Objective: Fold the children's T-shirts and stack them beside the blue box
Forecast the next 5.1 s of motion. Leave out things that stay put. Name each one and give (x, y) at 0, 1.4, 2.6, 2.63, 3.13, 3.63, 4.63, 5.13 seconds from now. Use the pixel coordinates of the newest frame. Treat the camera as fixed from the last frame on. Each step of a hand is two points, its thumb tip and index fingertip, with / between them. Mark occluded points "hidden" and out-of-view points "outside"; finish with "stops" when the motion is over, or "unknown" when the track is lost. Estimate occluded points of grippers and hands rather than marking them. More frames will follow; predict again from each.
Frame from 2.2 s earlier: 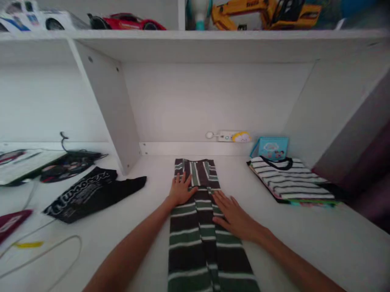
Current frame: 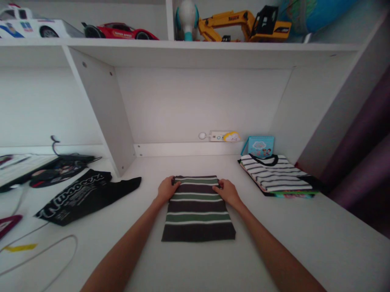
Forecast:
green and brown striped T-shirt: (197, 206) (195, 209) (200, 205) (200, 204) (201, 201) (205, 199) (256, 181) (277, 174)
left hand: (179, 182)/(175, 178) (183, 190)/(186, 183) (194, 196)/(186, 178) (194, 195)/(187, 178) (182, 208)/(177, 193) (188, 206)/(183, 193) unknown
right hand: (215, 187)/(218, 187) (211, 203)/(205, 191) (198, 192)/(204, 177) (198, 191)/(204, 177) (221, 202)/(225, 198) (223, 196)/(223, 194) unknown

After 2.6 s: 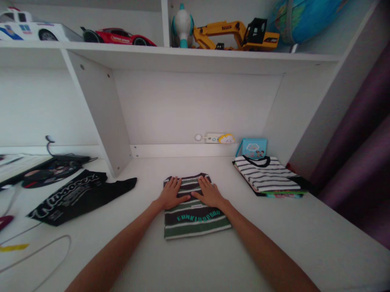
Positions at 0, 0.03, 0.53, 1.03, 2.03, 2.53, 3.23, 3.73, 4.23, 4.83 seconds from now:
green and brown striped T-shirt: (193, 205) (193, 205) (194, 201) (198, 200) (247, 182) (267, 175) (271, 175) stops
black T-shirt with white lettering: (79, 196) (79, 196) (79, 196) (79, 196) (79, 196) (78, 199) (230, 207) (230, 208) (220, 206) (183, 200)
left hand: (188, 197)/(181, 180) (188, 196)/(182, 179) (176, 209)/(172, 194) (182, 206)/(178, 194) unknown
right hand: (192, 193)/(199, 179) (193, 192)/(199, 178) (214, 202)/(219, 199) (216, 197)/(216, 195) unknown

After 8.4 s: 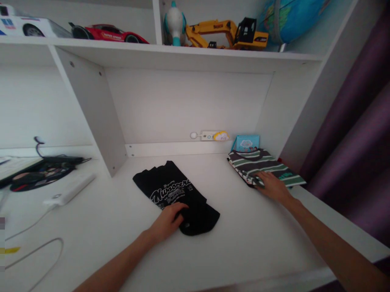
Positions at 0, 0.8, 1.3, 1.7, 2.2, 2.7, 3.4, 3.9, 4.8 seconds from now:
black T-shirt with white lettering: (177, 198) (197, 181) (192, 196) (192, 238) (187, 126) (189, 212) (190, 211) (190, 216) (189, 204)
left hand: (181, 216)/(191, 210) (174, 167)/(177, 171) (163, 169)/(173, 179) unknown
right hand: (257, 184)/(254, 175) (230, 148)/(227, 152) (220, 163)/(221, 166) (254, 252)/(242, 263) (227, 133)/(230, 118) (227, 244)/(221, 226) (198, 172)/(199, 169) (194, 170)/(191, 165) (215, 150)/(219, 140)

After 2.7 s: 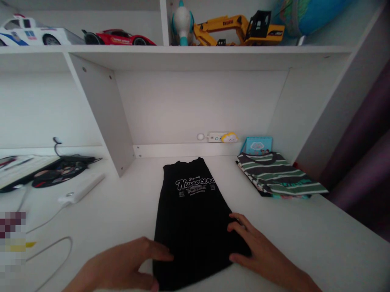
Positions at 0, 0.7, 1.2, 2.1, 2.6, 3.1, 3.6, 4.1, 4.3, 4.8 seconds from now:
black T-shirt with white lettering: (195, 217) (196, 215) (196, 222) (195, 209) (196, 211) (192, 211) (191, 214) (190, 211) (186, 211) (185, 211)
left hand: (155, 275)/(173, 255) (177, 176)/(177, 171) (182, 180)/(191, 171) (156, 163)/(145, 155) (184, 202)/(184, 187) (184, 203)/(183, 187) unknown
right hand: (236, 258)/(229, 236) (205, 176)/(205, 172) (200, 174)/(197, 168) (223, 153)/(227, 142) (225, 195)/(225, 194) (208, 187)/(208, 190) (216, 185)/(214, 185) (237, 184)/(236, 180) (240, 196)/(243, 198) (218, 200)/(218, 190)

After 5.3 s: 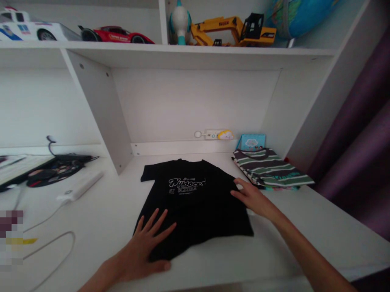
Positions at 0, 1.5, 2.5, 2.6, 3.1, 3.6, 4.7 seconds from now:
black T-shirt with white lettering: (190, 204) (191, 207) (184, 213) (185, 216) (188, 179) (197, 190) (198, 208)
left hand: (166, 272)/(175, 227) (174, 227)/(179, 204) (224, 201)/(237, 193) (224, 194)/(234, 192) (146, 125)/(152, 125) unknown
right hand: (233, 194)/(231, 190) (221, 219)/(214, 197) (232, 221)/(237, 195) (220, 222)/(232, 196) (245, 212)/(241, 209) (251, 118)/(249, 119) (255, 221)/(248, 223)

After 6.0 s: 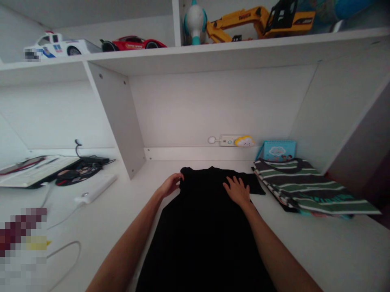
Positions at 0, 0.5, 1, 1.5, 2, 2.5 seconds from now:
black T-shirt with white lettering: (206, 223) (204, 223) (203, 223) (200, 218) stops
left hand: (182, 178)/(185, 181) (175, 171)/(179, 166) (182, 174)/(182, 169) (192, 187)/(188, 176) unknown

